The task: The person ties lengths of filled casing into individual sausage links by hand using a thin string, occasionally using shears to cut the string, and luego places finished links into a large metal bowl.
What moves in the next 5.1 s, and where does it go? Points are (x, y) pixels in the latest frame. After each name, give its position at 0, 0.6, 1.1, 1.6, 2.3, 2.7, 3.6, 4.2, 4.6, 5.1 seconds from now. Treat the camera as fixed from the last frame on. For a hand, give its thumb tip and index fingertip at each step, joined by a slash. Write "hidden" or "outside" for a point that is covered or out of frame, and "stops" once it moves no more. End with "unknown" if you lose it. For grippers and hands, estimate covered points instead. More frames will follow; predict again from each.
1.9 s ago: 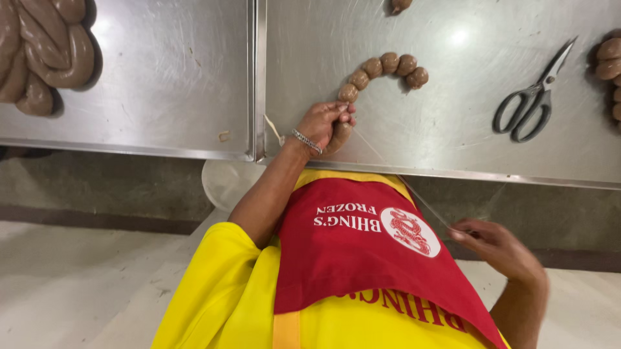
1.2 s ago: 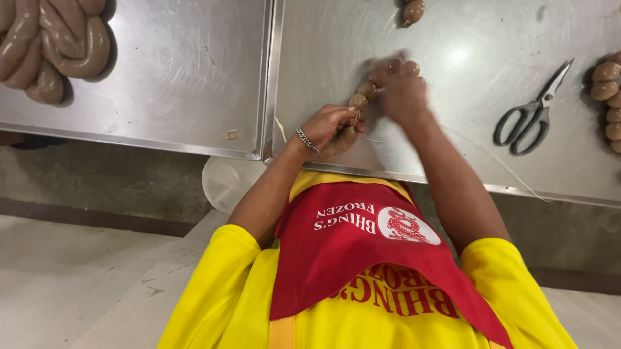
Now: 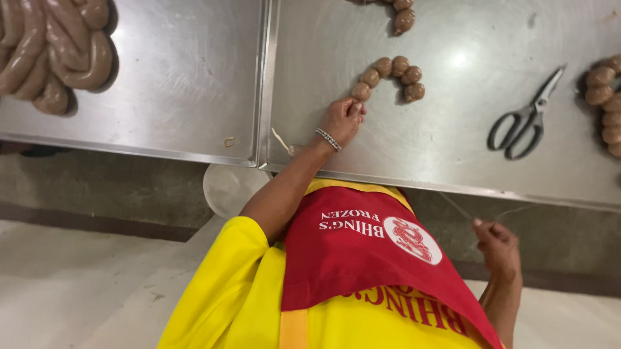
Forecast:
long chain of tied sausage links: (382, 67) (391, 68) (399, 79) (397, 80) (385, 84) (385, 87) (386, 91) (383, 88) (386, 88) (381, 84)
thin white string: (446, 199) (399, 138) (353, 133) (393, 159) (521, 158) (375, 141) (412, 175) (361, 139) (429, 197) (421, 192)
left hand: (360, 106)/(362, 115) (356, 120)/(358, 121) (357, 116)/(359, 125) (357, 119)/(360, 130) (347, 117)/(354, 123) (351, 122)/(350, 133) (330, 121)/(351, 119) (336, 119)/(340, 136) (337, 121)/(339, 133) (316, 114)/(339, 121)
right hand: (477, 223)/(477, 233) (415, 92)/(425, 66) (373, 150)/(353, 124) (470, 230)/(464, 227) (453, 113)/(471, 82) (372, 158)/(362, 132) (481, 214)/(473, 211) (381, 169)/(373, 155) (495, 221)/(484, 220) (480, 229)/(472, 228)

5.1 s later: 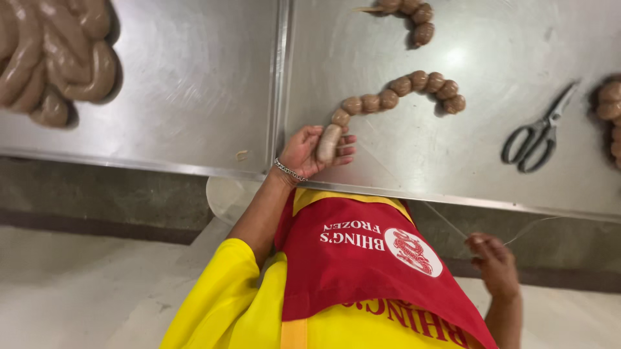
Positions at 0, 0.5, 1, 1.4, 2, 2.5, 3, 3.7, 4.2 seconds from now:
long chain of tied sausage links: (388, 99) (390, 90) (391, 93) (378, 87) (380, 78) (377, 85) (366, 92) (371, 86) (374, 83)
thin white string: (422, 201) (506, 179) (472, 219) (420, 207) (392, 110) (405, 159) (397, 192) (372, 155) (366, 144)
black-handled shears: (544, 126) (544, 126) (544, 126) (544, 126) (544, 126) (544, 126) (544, 126) (535, 131) (412, 179)
left hand: (321, 128)/(344, 134) (324, 134)/(340, 138) (322, 132)/(323, 148) (314, 141)/(315, 146) (314, 138)/(318, 144) (317, 135)/(323, 141) (328, 116)/(331, 123) (317, 120)/(324, 124) (331, 122)/(337, 125)
right hand: (480, 239)/(472, 238) (357, 111)/(339, 90) (454, 229)/(450, 227) (466, 255)/(468, 257) (428, 109)/(452, 70) (451, 189)/(445, 185) (472, 254)/(470, 263) (508, 159)/(524, 163) (403, 207)/(401, 192)

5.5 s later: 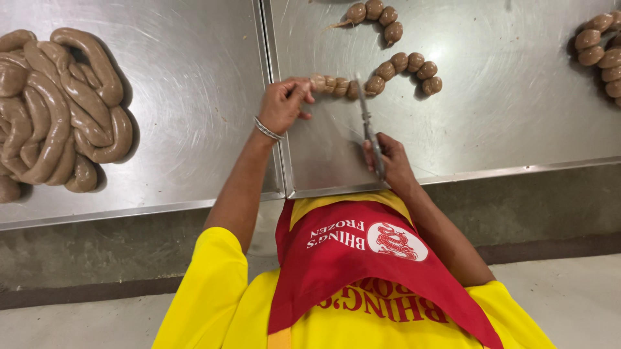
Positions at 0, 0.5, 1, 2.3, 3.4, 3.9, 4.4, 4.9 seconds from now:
long chain of tied sausage links: (374, 85) (353, 56) outside stops
black-handled shears: (369, 129) (474, 121) (526, 115) hidden (507, 103) stops
long untied filled sausage casing: hidden hidden hidden hidden hidden outside (97, 110) (176, 105)
left hand: (309, 82)/(316, 89) outside outside (76, 155)/(57, 154) outside (7, 66)/outside (252, 108)/(238, 89) (268, 122)/(237, 88)
right hand: (364, 145)/(366, 151) (461, 132)/(458, 139) (513, 123)/(510, 129) outside (317, 74)/(322, 56) (312, 77)/(319, 59) (232, 91)/(229, 109) (304, 101)/(289, 94)

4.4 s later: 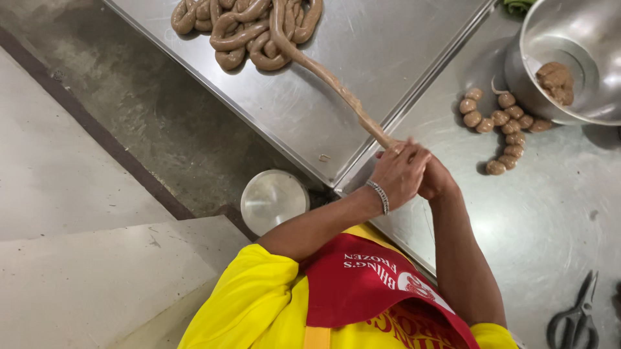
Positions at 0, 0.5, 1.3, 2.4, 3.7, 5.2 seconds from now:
thin white string: (441, 219) (441, 219) (441, 219) (466, 256) (490, 294) (430, 225)
long untied filled sausage casing: (340, 89) (414, 142) (391, 206) (407, 213) (407, 213) (400, 214)
left hand: (421, 166)/(426, 147) (419, 183)/(428, 146) (410, 223)/(406, 215) (499, 265)/(499, 270) (469, 262)/(481, 245) (413, 235)/(407, 227)
right hand: (414, 141)/(390, 145) (478, 203)/(465, 185) (470, 269)/(482, 267) (502, 295)/(489, 286) (561, 324)/(606, 334) (442, 240)/(457, 222)

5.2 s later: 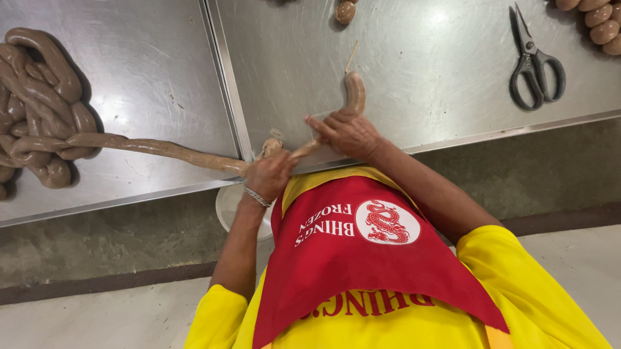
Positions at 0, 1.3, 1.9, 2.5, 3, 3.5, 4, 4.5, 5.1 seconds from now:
thin white string: (325, 126) (343, 130) (379, 141) (383, 142) (384, 146) (385, 145) (387, 144) (378, 138) (466, 145)
long untied filled sausage casing: (241, 169) (243, 160) (239, 162) (240, 160) (243, 163) (248, 164) (250, 164) (253, 165) (256, 150)
left hand: (296, 159)/(289, 157) (335, 143)/(337, 125) (356, 147)/(350, 129) (375, 146)/(377, 112) (376, 136)/(374, 133) (374, 138)/(376, 127) (375, 136)/(375, 135) (372, 129)/(376, 132) (359, 116)/(365, 126)
right hand: (326, 136)/(314, 113) (348, 139)/(344, 113) (380, 132)/(382, 131) (386, 135)/(385, 128) (390, 135)/(389, 128) (392, 134)/(390, 129) (391, 133)/(389, 126) (368, 155)/(375, 128) (563, 157)/(550, 172)

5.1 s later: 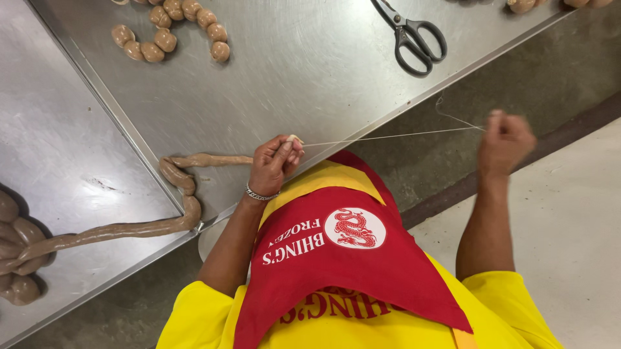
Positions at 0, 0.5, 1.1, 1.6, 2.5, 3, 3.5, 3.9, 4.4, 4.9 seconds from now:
thin white string: (398, 135) (325, 148) (369, 152) (316, 165) (339, 147) (334, 150) (385, 157) (324, 148) (368, 121) (345, 129)
long untied filled sausage casing: (191, 215) (194, 219) (197, 225) (204, 222) (210, 224) (210, 223) (203, 225) (210, 222) (220, 206) (214, 209)
left hand: (291, 143)/(299, 149) (289, 145)/(299, 151) (280, 151)/(287, 159) (310, 152)/(312, 143) (325, 148)/(330, 140) (317, 151)/(321, 137) (310, 145)/(317, 147) (316, 149)/(320, 137) (304, 127)/(314, 128) (228, 199)/(185, 185)
right hand: (496, 113)/(491, 130) (371, 150)/(366, 143) (388, 160)/(397, 162) (305, 189)/(304, 174) (332, 163)/(339, 164) (328, 148)/(336, 154) (339, 183)/(341, 180) (317, 160)/(313, 153) (417, 129)/(422, 127) (404, 119)/(420, 93)

